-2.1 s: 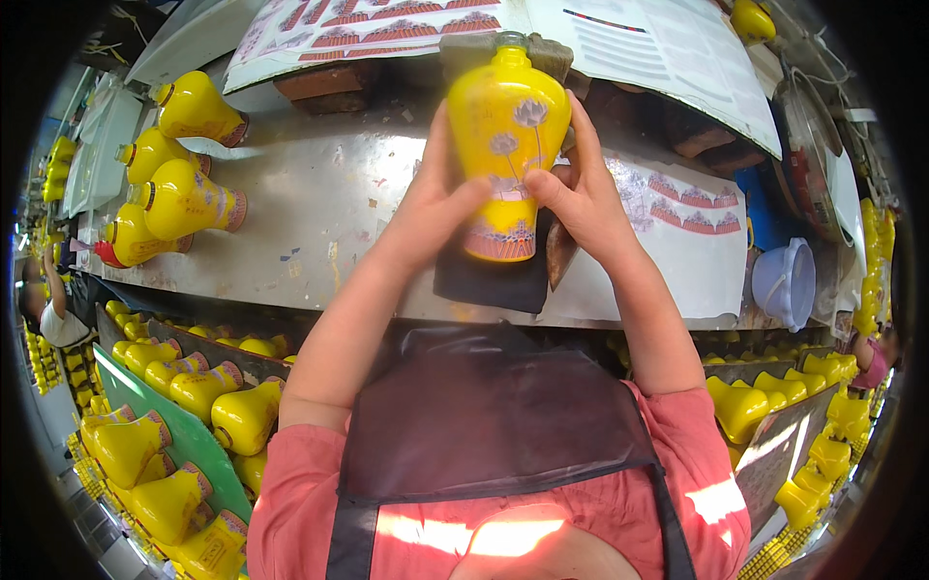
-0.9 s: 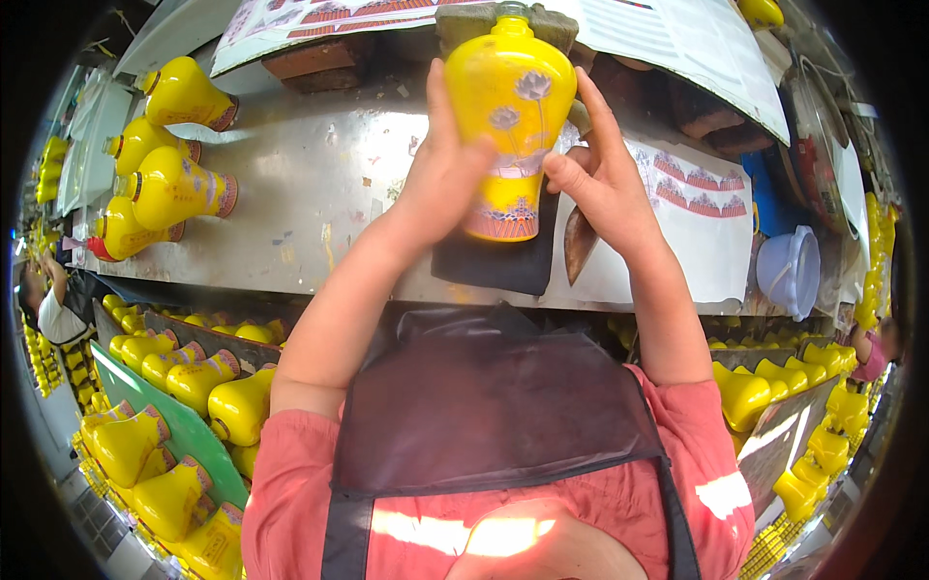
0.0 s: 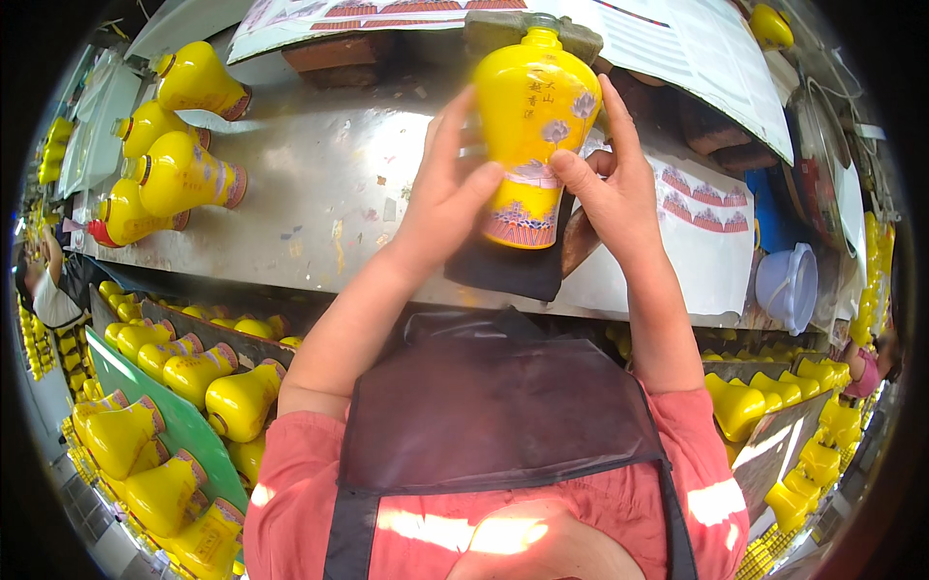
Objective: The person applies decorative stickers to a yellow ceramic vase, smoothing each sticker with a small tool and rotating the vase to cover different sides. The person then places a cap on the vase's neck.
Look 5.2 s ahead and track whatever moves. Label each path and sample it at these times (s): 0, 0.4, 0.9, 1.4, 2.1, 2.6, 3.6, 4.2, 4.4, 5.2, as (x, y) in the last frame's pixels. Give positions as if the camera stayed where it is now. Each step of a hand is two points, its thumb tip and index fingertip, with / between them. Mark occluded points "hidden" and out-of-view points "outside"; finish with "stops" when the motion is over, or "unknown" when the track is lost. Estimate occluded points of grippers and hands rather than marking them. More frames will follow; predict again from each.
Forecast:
flat brown scraper tool: (576, 242) (580, 239) (590, 208) (598, 202) (594, 243) (566, 258) (569, 259) (600, 238) (584, 240) (603, 219)
left hand: (494, 165)/(474, 93) (491, 156)/(474, 92) (548, 139)/(471, 50) (542, 143)/(469, 63) (512, 125)/(469, 62) (513, 158)/(456, 81) (514, 157)/(460, 74) (487, 131)/(454, 57) (497, 130)/(465, 53) (530, 159)/(465, 59)
right hand: (554, 156)/(598, 81) (558, 159)/(593, 90) (563, 121)/(544, 68) (552, 118)/(522, 56) (562, 163)/(595, 87) (543, 168)/(599, 98) (548, 168)/(589, 106) (611, 132)/(602, 97) (589, 136)/(601, 92) (581, 117)/(599, 66)

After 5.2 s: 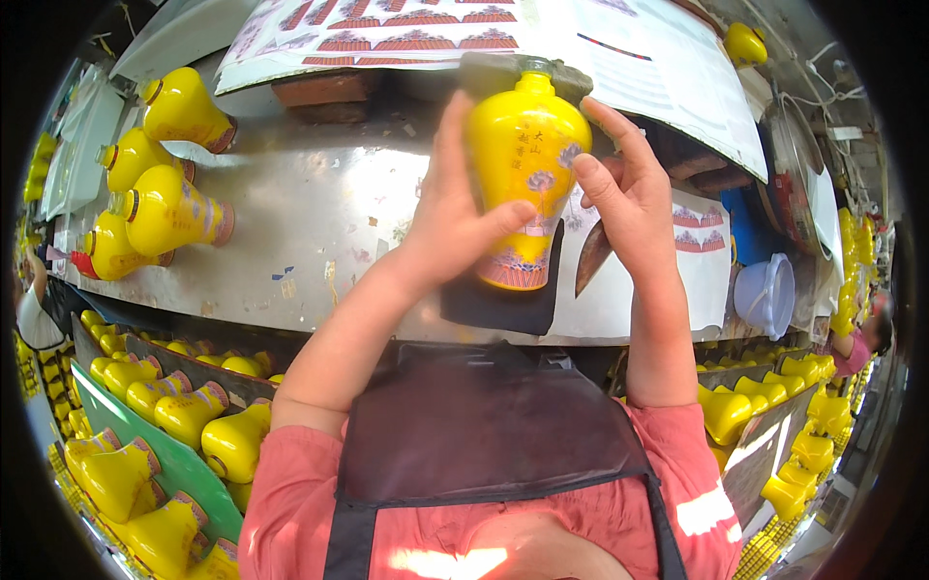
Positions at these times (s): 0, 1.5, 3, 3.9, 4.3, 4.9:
flat brown scraper tool: (592, 257) (563, 286) (566, 280) (577, 255) (587, 253) (598, 238)
left hand: (522, 202)/(458, 100) (511, 204)/(522, 125) (517, 207)/(529, 125) (546, 196)/(501, 99) (549, 197)/(504, 99) unknown
right hand: (572, 161)/(587, 106) (543, 199)/(581, 135) (545, 200)/(581, 135) (554, 169)/(573, 118) (558, 170)/(575, 113) (556, 171)/(541, 112)

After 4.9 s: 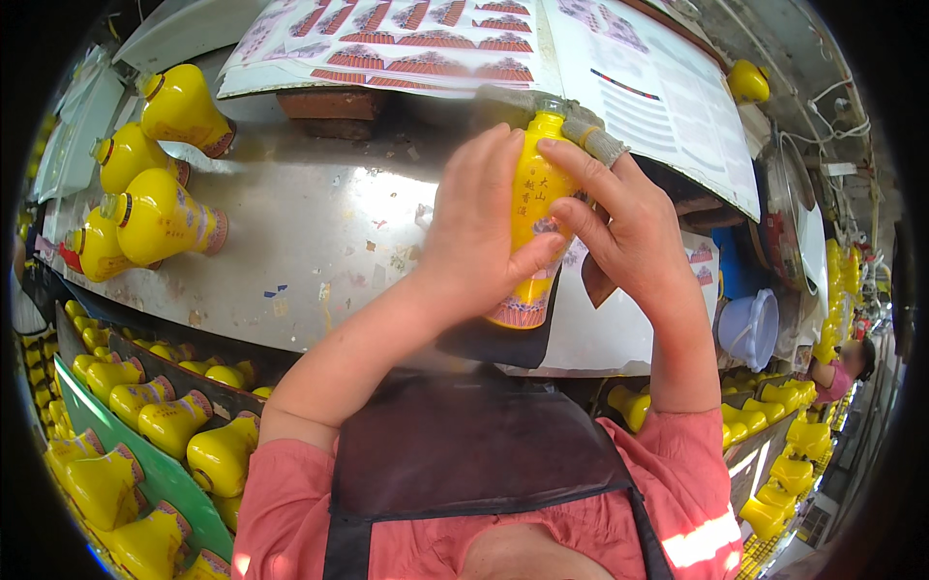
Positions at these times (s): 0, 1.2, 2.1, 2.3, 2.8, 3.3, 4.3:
flat brown scraper tool: (597, 281) (541, 246) (545, 306) (551, 307) (591, 210) (628, 180) (602, 217)
right hand: (560, 213)/(552, 152) (559, 287)/(549, 274) (535, 246)/(567, 177) (534, 249)/(561, 177) (585, 218)/(598, 186) (608, 174)/(633, 156) (589, 224)/(602, 215)

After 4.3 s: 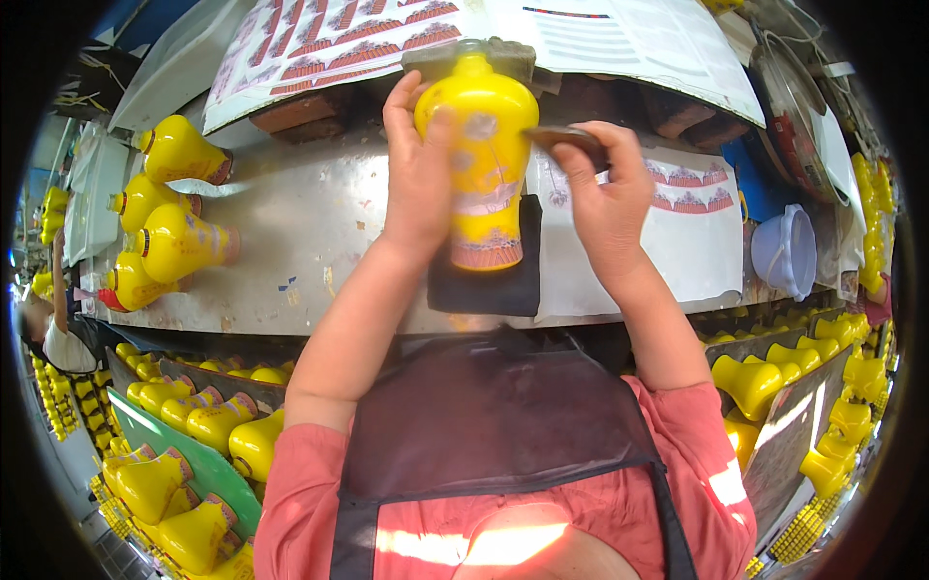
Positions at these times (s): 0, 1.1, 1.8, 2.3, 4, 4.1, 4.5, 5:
flat brown scraper tool: (566, 145) (565, 98) (534, 204) (565, 238) (587, 160) (593, 156) (569, 248) (564, 254)
left hand: (428, 103)/(423, 78) (467, 83)/(463, 76) (454, 92)/(464, 81) (479, 168)/(425, 102) (464, 192)/(443, 138) (464, 192)/(442, 138) (469, 219)/(436, 144) (450, 185)/(436, 148)
right hand: (556, 156)/(565, 143) (564, 74)/(564, 54) (498, 125)/(479, 87) (520, 157)/(547, 85) (589, 130)/(585, 111) (598, 132)/(600, 112) (556, 173)/(553, 148) (546, 185)/(550, 154)

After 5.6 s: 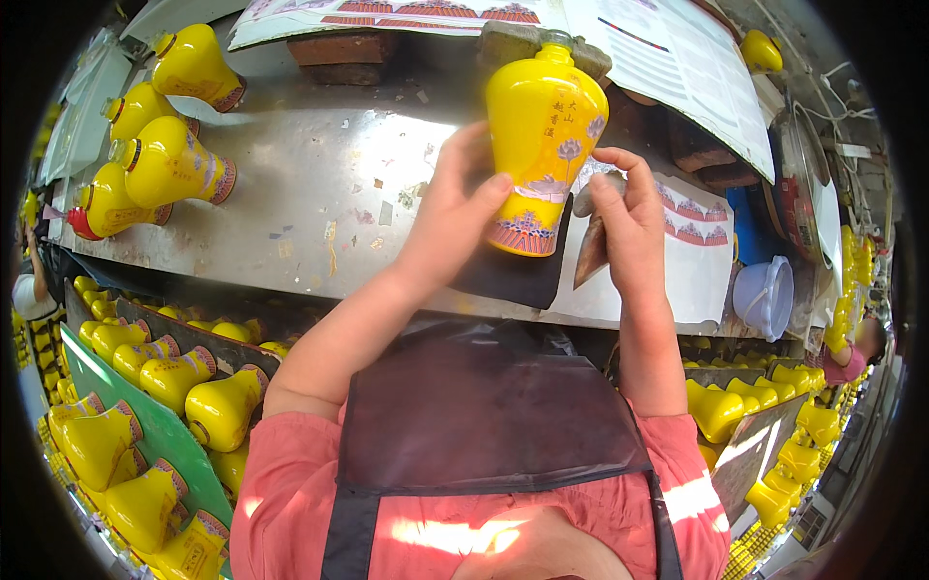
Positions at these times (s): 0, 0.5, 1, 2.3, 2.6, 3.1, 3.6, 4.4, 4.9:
flat brown scraper tool: (591, 251) (625, 179) (622, 177) (525, 232) (509, 226) (534, 202) (590, 228) (562, 262) (563, 261)
left hand: (503, 175)/(486, 126) (509, 179)/(490, 125) (505, 176)/(489, 127) (510, 182)/(486, 121) (505, 176)/(488, 120) (486, 171)/(492, 122) (506, 177)/(490, 118) (507, 167)/(488, 121) (480, 151)/(485, 122)
right hand: (597, 176)/(594, 157) (626, 192)/(652, 172) (626, 190)/(651, 170) (554, 256)/(542, 238) (535, 266)/(517, 242) (511, 267)/(480, 238) (602, 174)/(598, 166) (555, 185)/(587, 182) (555, 185)/(586, 184)

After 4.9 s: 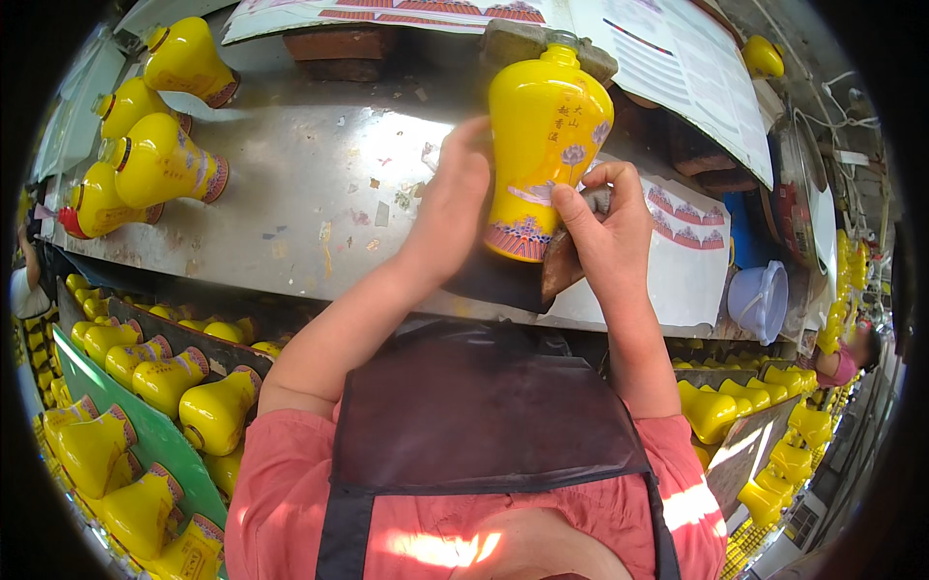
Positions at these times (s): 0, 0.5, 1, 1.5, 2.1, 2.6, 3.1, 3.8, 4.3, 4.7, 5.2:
flat brown scraper tool: (562, 265) (567, 265) (572, 262) (603, 185) (620, 72) (634, 76) (511, 231) (594, 223) (599, 214) (596, 202) (565, 172)
left hand: (481, 153)/(485, 122) (511, 173)/(482, 119) (518, 181)/(483, 116) (527, 188)/(479, 104) (538, 166)/(493, 60) (560, 73)/(541, 60) (557, 60)/(540, 57) (526, 190)/(487, 118) (525, 188)/(495, 108) stops
right hand: (555, 189)/(586, 188) (559, 191)/(585, 188) (571, 187)/(581, 189) (586, 190)/(613, 154) (620, 65)/(624, 40) (635, 87)/(637, 66) (530, 266)/(515, 250) (597, 232)/(609, 215) (593, 223)/(610, 204) (595, 203)/(612, 174) (580, 203)/(581, 172)

